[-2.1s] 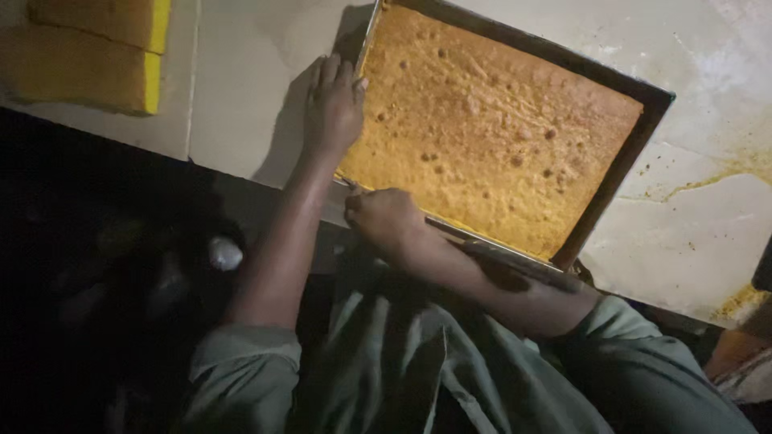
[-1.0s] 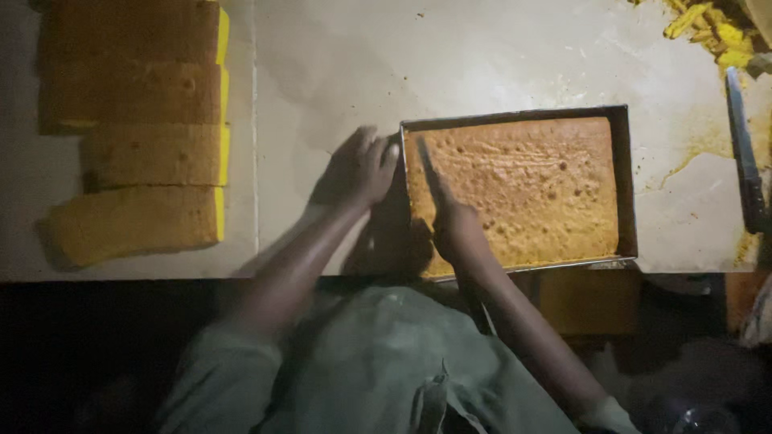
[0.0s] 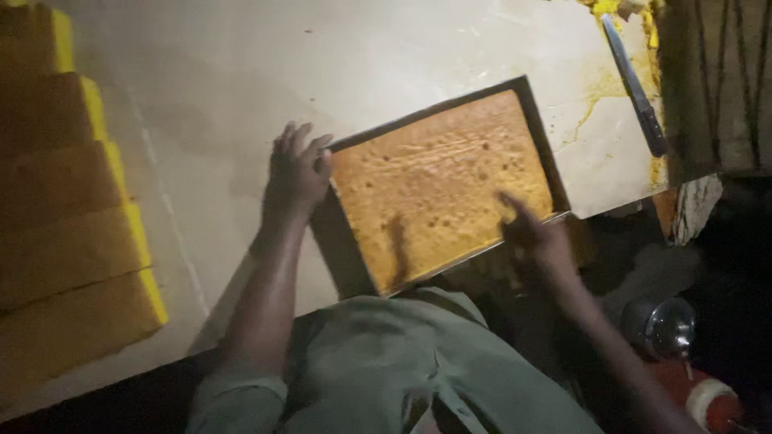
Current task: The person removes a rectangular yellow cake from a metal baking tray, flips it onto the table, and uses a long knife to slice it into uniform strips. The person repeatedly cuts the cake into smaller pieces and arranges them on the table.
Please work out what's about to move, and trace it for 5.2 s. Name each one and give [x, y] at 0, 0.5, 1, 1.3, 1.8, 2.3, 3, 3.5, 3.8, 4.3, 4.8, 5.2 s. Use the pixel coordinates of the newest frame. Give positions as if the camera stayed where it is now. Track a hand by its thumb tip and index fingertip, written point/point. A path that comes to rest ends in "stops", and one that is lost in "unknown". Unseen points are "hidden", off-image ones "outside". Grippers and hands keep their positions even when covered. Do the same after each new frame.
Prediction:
rectangular metal baking tray: [444, 188] [413, 191] [428, 120] [397, 157] [406, 156] [408, 167] [402, 161] [399, 124] [451, 76] [692, 58] outside hidden
large rectangular yellow cake: [440, 193] [420, 191] [452, 158] hidden hidden hidden hidden [409, 176] stops
long knife with dark handle: [523, 227] [627, 81] [622, 86] stops
left hand: [326, 153]/[327, 136] [301, 160]/[282, 160] [291, 198]/[281, 189] [283, 259]/[269, 234] [284, 177]/[276, 168] [301, 187]/[277, 186] [310, 185]/[297, 173] [300, 148]/[292, 136] [290, 139]/[265, 106] [452, 117]/[442, 77] [492, 196]/[488, 177] [407, 244]/[386, 220]
right hand: [508, 233]/[502, 200] [599, 96]/[610, 89] [574, 113]/[573, 106] [534, 181]/[527, 172] [512, 145]/[513, 136] [509, 152]/[511, 137] [502, 162]/[498, 131] [506, 114]/[497, 92] [625, 99]/[605, 64] outside outside [545, 151]/[532, 152]

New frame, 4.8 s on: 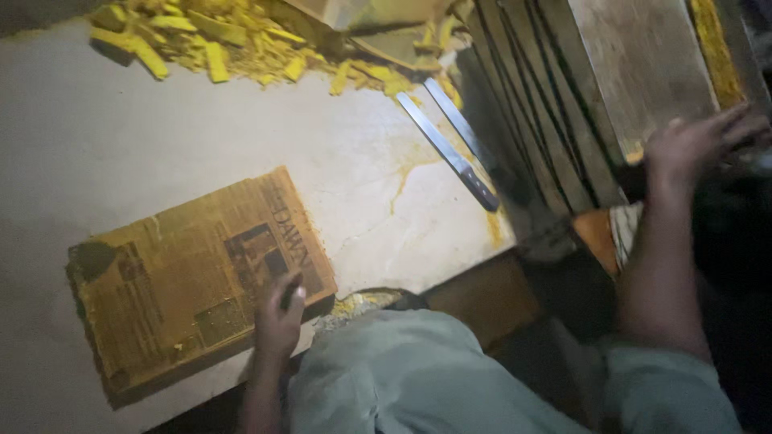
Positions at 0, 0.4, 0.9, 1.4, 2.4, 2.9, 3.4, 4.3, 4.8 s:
newspaper baking liner sheet: [203, 280] [203, 280] [203, 280] [203, 280] [208, 264] [341, 193] hidden hidden hidden
wide torn strip of newspaper liner: hidden hidden hidden hidden hidden [207, 326] [207, 326] [215, 326] [175, 421]
left hand: [301, 286]/[300, 267] [212, 353]/[181, 332] [118, 383]/[166, 383] [26, 181]/[56, 164] [172, 301]/[158, 280] [206, 319]/[198, 305] [117, 325]/[113, 311] [267, 329]/[266, 300] [181, 428]/[190, 414]
right hand: [693, 112]/outside [380, 225]/[372, 226] [250, 228]/[242, 219] [81, 233]/[68, 216] [253, 255]/[234, 232] [408, 159]/[394, 148] [436, 46]/[438, 33] [340, 311]/[337, 311] [279, 345]/[285, 338]

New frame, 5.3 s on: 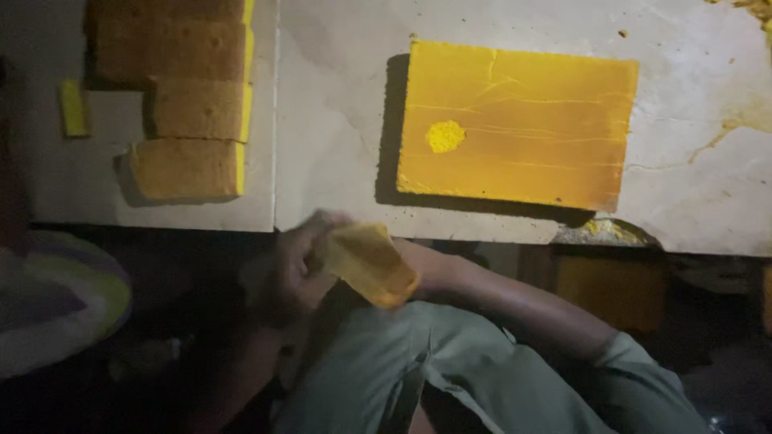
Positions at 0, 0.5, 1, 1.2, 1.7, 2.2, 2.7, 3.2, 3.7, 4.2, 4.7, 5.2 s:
large rectangular yellow cake: [516, 127] [516, 127] [516, 127] [516, 127] [516, 127] [516, 127] [516, 127] [518, 125] [493, 22] [493, 22] [493, 22] [495, 36]
thin yellow strip of liner: hidden hidden [523, 271] [587, 320] [603, 260] [616, 208] hidden hidden hidden hidden hidden hidden
left hand: [343, 258]/[354, 232] [423, 222]/[424, 207] [503, 295]/[497, 282] [535, 317]/[533, 309] [518, 251]/[501, 228] [427, 211]/[423, 187] [338, 180]/[362, 173] [439, 157]/[471, 142] [358, 115]/[328, 91] [672, 247]/[685, 202] [372, 115]/[357, 79] outside
right hand: [370, 285]/[354, 263] outside [568, 254]/[547, 229] [643, 280]/[623, 269] [658, 205]/[648, 186] [635, 206]/[638, 201] [649, 182]/[635, 179] [667, 124]/[633, 147] [584, 227]/[583, 222] [540, 229]/[542, 190] [643, 11]/outside outside

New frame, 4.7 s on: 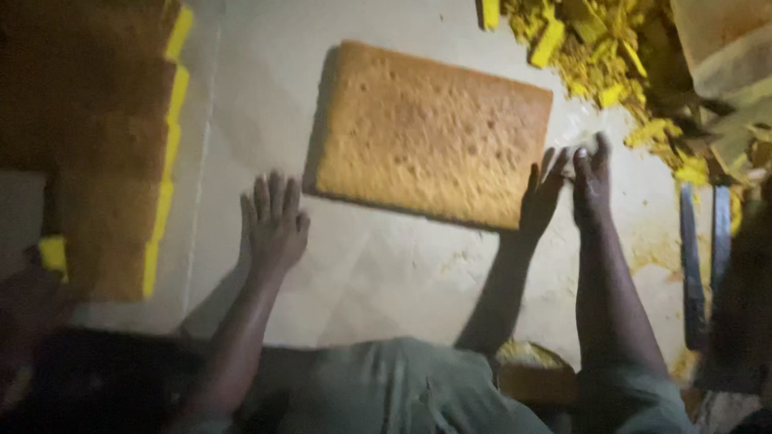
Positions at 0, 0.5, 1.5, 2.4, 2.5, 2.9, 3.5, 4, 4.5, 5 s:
large rectangular yellow cake: [434, 135] [428, 162] [417, 255] stops
long knife with dark handle: [691, 268] [691, 268] [649, 288] [426, 221] [425, 220] [429, 217] [431, 220] [419, 258] [414, 305] [383, 195]
left hand: [305, 212]/[291, 178] [390, 91]/[378, 69] [373, 297]/[365, 257] [360, 312]/[367, 257] [362, 320]/[383, 264] [377, 311]/[394, 267] [362, 299]/[378, 258] [375, 289]/[400, 252] [377, 321]/[395, 270] [313, 295]/[321, 257]
right hand: [565, 157]/[584, 133] [496, 123]/[505, 112] [634, 318]/[653, 300] [417, 255]/[424, 249] [418, 258]/[425, 248] [411, 263]/[423, 255] [410, 255]/[429, 239] [398, 290]/[419, 279] [405, 344]/[421, 322] [378, 234]/[382, 228]

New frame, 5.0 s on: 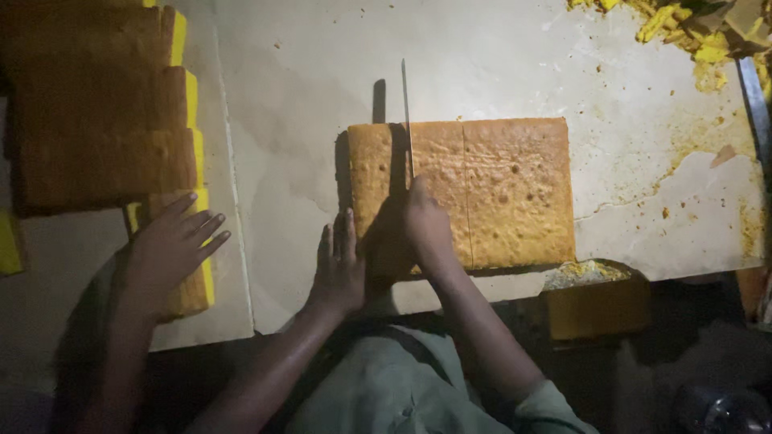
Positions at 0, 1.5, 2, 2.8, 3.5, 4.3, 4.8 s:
large rectangular yellow cake: [462, 195] [462, 195] [462, 195] [462, 195] [457, 197] [686, 149] [686, 149]
long knife with dark handle: [410, 151] [509, 203] [508, 157] [517, 250] [565, 295] [556, 279] [335, 163]
left hand: [368, 267]/[365, 228] [392, 276]/[379, 219] [486, 285]/[482, 221] [496, 262]/[498, 209] [377, 223]/[364, 176] [563, 224]/[557, 189] [326, 264]/[306, 246]
right hand: [414, 192]/[415, 186] [503, 261]/[518, 238] [512, 207]/[513, 202] [520, 282]/[524, 268] [528, 339]/[545, 333] [584, 295]/[578, 280] [381, 167]/[366, 157]

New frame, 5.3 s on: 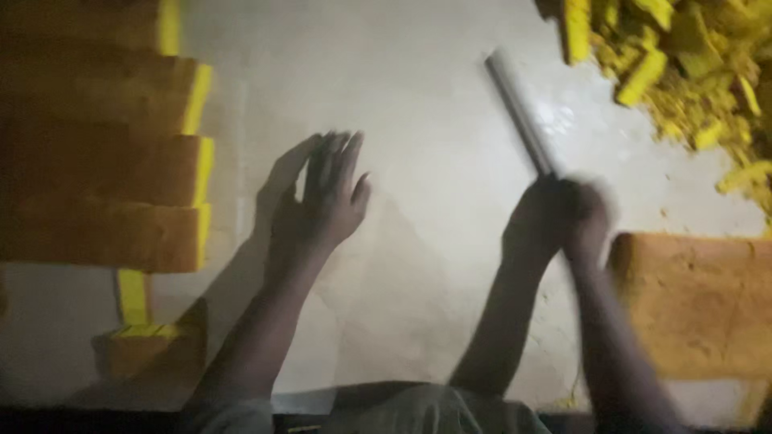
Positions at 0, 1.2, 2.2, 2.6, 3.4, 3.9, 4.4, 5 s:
long knife with dark handle: [537, 151] [526, 357] [484, 399] [517, 377] [467, 318] [459, 266] [441, 388] [402, 397]
long cut strip of cake: hidden [437, 366] [420, 373] [420, 373] [423, 306] [421, 287] [421, 287] [379, 146]
left hand: [362, 181]/[354, 139] [454, 395]/[452, 345] [491, 384]/[495, 343] [486, 391]/[486, 375] [423, 320]/[418, 280] [405, 357]/[420, 319] [422, 364]/[427, 325] [362, 232]/[365, 205]
right hand: [568, 188]/[566, 177] [518, 400]/[522, 381] outside/[494, 431] [488, 430]/[508, 416] [451, 369]/[468, 356] [440, 318]/[460, 305] outside/[453, 412] [445, 420]/[446, 396]

